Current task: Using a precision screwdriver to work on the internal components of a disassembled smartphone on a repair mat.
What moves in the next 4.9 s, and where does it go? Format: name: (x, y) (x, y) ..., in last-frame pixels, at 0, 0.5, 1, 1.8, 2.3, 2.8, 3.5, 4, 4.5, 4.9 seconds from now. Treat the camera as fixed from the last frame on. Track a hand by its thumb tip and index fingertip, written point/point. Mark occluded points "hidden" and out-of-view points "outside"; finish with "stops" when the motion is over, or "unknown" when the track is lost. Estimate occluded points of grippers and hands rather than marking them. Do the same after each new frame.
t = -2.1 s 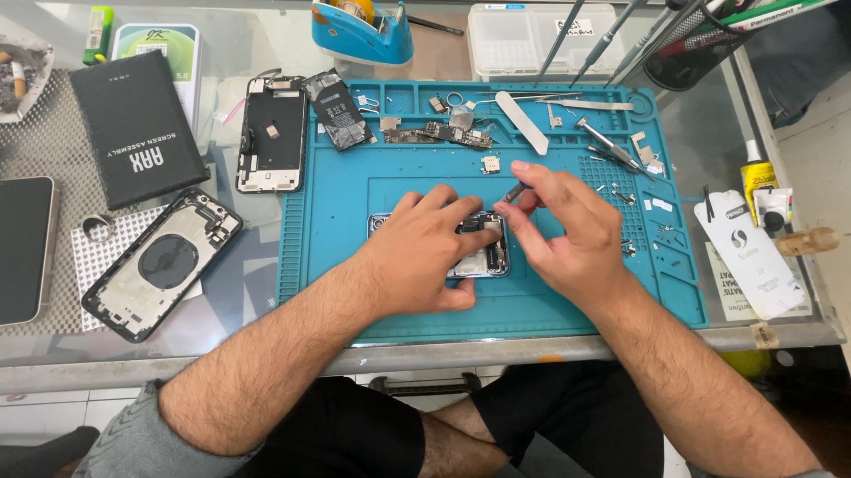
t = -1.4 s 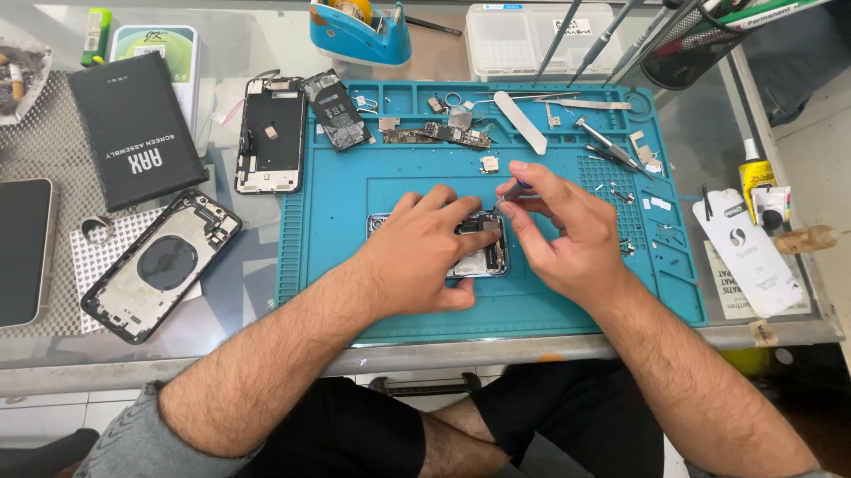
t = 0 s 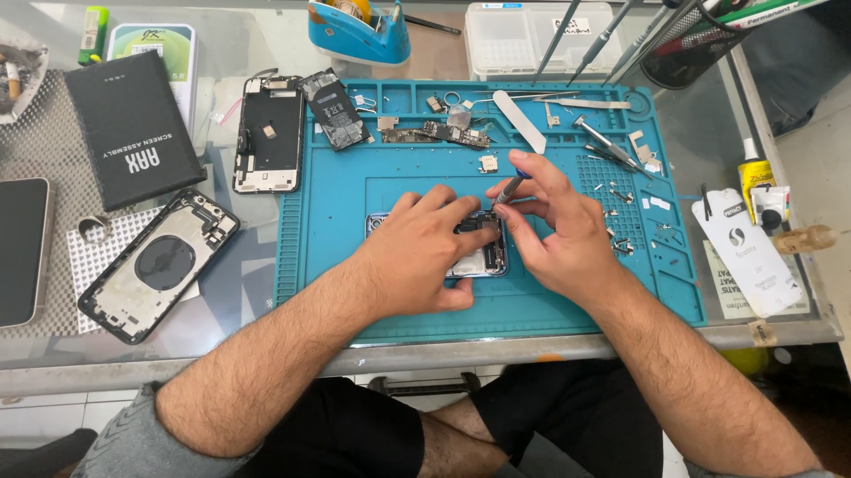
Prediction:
precision screwdriver with blue cap: (509, 189) (512, 187) (521, 186) (609, 121) (603, 129) (612, 128) (618, 126) (617, 127) (633, 122) (628, 125)
right hand: (502, 208)/(512, 152) (500, 207)/(516, 149) (507, 205)/(535, 148) (588, 142)/(642, 73) (580, 150)/(632, 83) (586, 147)/(641, 83) (598, 147)/(647, 80) (597, 148)/(646, 80) (611, 141)/(666, 72) (607, 144)/(657, 76)

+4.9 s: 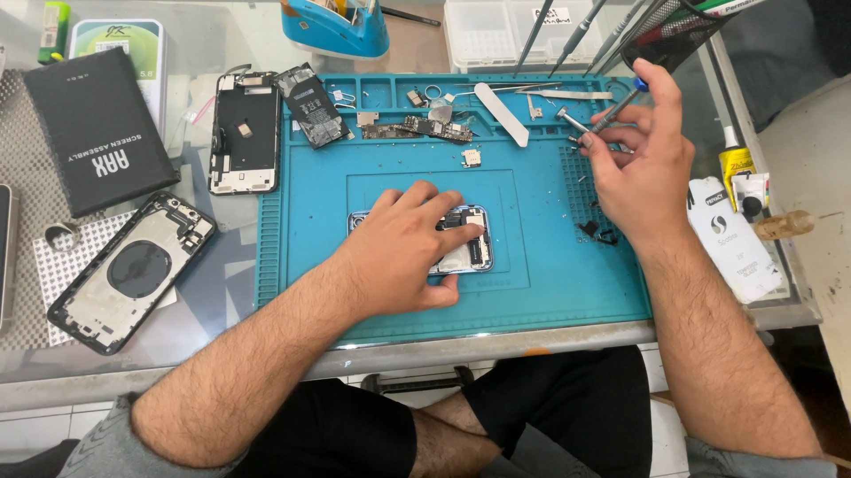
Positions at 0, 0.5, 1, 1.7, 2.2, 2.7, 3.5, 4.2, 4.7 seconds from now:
precision screwdriver with blue cap: (610, 116) (570, 136) (553, 146) (548, 151) (540, 158) (546, 156) stops
right hand: (590, 136)/(637, 65) (547, 159)/(598, 84) (534, 168)/(534, 142) (533, 174)/(534, 150) (527, 179)/(525, 156) (533, 177)/(534, 149) (535, 176)/(537, 146) (535, 177)/(538, 147) (528, 179)/(535, 149)

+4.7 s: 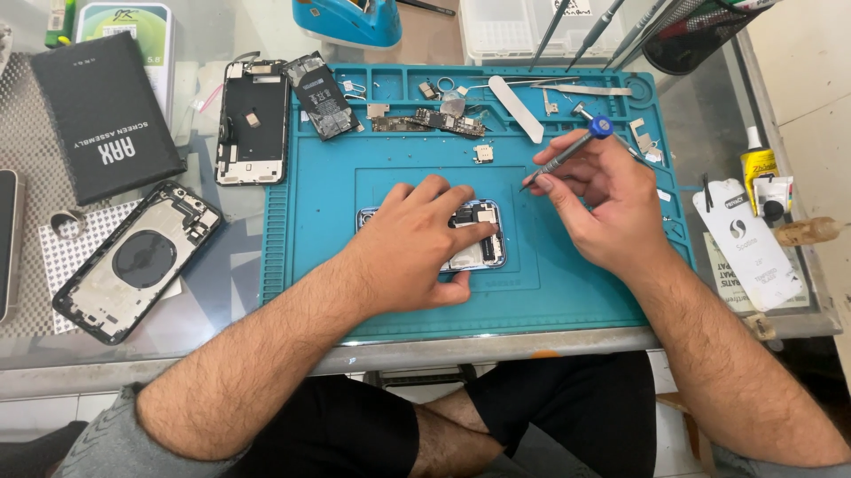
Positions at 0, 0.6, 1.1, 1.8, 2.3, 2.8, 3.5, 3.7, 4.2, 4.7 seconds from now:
precision screwdriver with blue cap: (564, 157) (526, 172) (527, 169) (520, 180) (516, 177) (516, 180) (519, 181) (521, 182) (520, 176) (514, 175)
right hand: (541, 177)/(550, 146) (509, 201)/(545, 130) (508, 200)/(542, 123) (507, 204)/(528, 148) (506, 197)/(521, 141) (495, 200)/(523, 150) (517, 194)/(529, 147) (509, 194)/(529, 153) (506, 200)/(529, 142) (501, 200)/(526, 140)

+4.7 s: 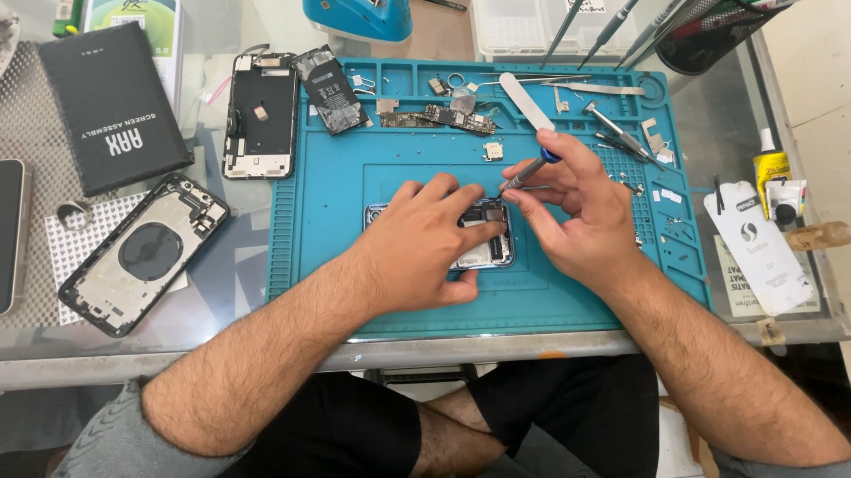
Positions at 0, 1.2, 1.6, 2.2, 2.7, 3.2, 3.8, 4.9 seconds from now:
precision screwdriver with blue cap: (527, 173) (517, 179) (518, 179) (520, 179) (570, 149) (641, 137) (660, 148) (649, 166)
right hand: (513, 198)/(540, 137) (510, 192)/(523, 150) (510, 195)/(522, 146) (504, 189)/(529, 149) (536, 174)/(611, 97) (597, 164)/(705, 79) (617, 174)/(714, 98) (613, 187)/(697, 122)

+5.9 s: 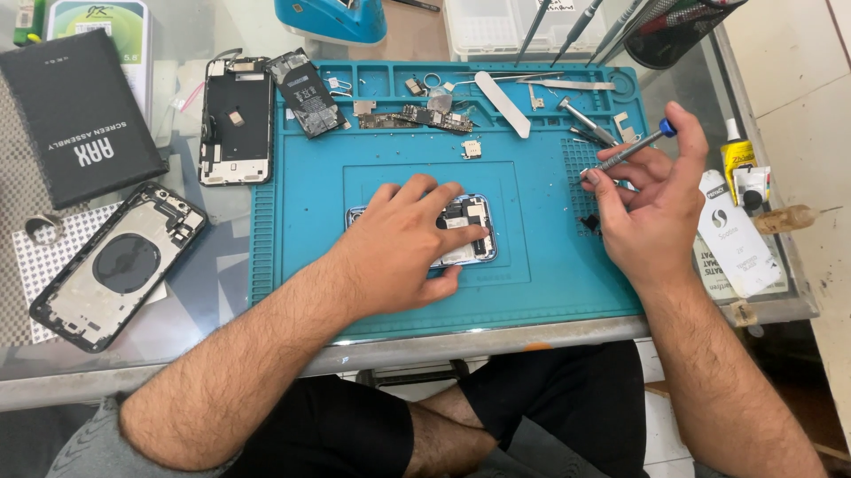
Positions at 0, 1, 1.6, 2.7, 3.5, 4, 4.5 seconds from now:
precision screwdriver with blue cap: (624, 155) (536, 234) (533, 235) (518, 245) (523, 243) (550, 227) (611, 159)
right hand: (593, 173)/(670, 109) (514, 255)/(569, 201) (508, 255)/(562, 200) (507, 256)/(534, 226) (510, 256)/(536, 214) (521, 251)/(596, 185) (580, 181)/(664, 110)

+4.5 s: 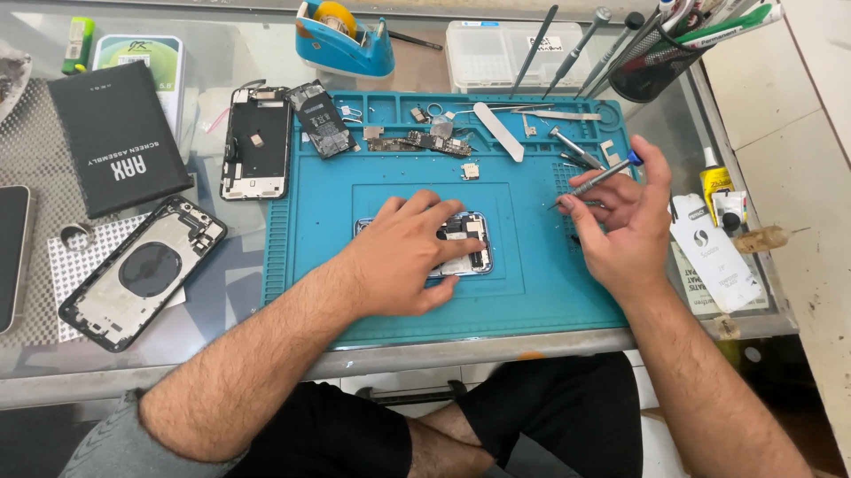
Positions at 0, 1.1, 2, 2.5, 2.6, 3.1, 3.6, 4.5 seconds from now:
precision screwdriver with blue cap: (596, 181) (593, 186) (583, 188) (585, 186) (585, 187) (615, 175) (558, 234) (528, 243)
left hand: (450, 283)/(474, 248) (451, 282)/(473, 247) (450, 282)/(474, 247) (451, 282)/(473, 247) (450, 282)/(474, 247) (453, 282)/(479, 246) (432, 296)/(409, 224) (432, 287)/(424, 215)
right hand: (569, 200)/(641, 138) (568, 203)/(641, 146) (559, 207)/(622, 147) (560, 207)/(624, 146) (559, 207)/(622, 147) (587, 193)/(652, 142) (527, 256)/(595, 194) (502, 265)/(560, 209)

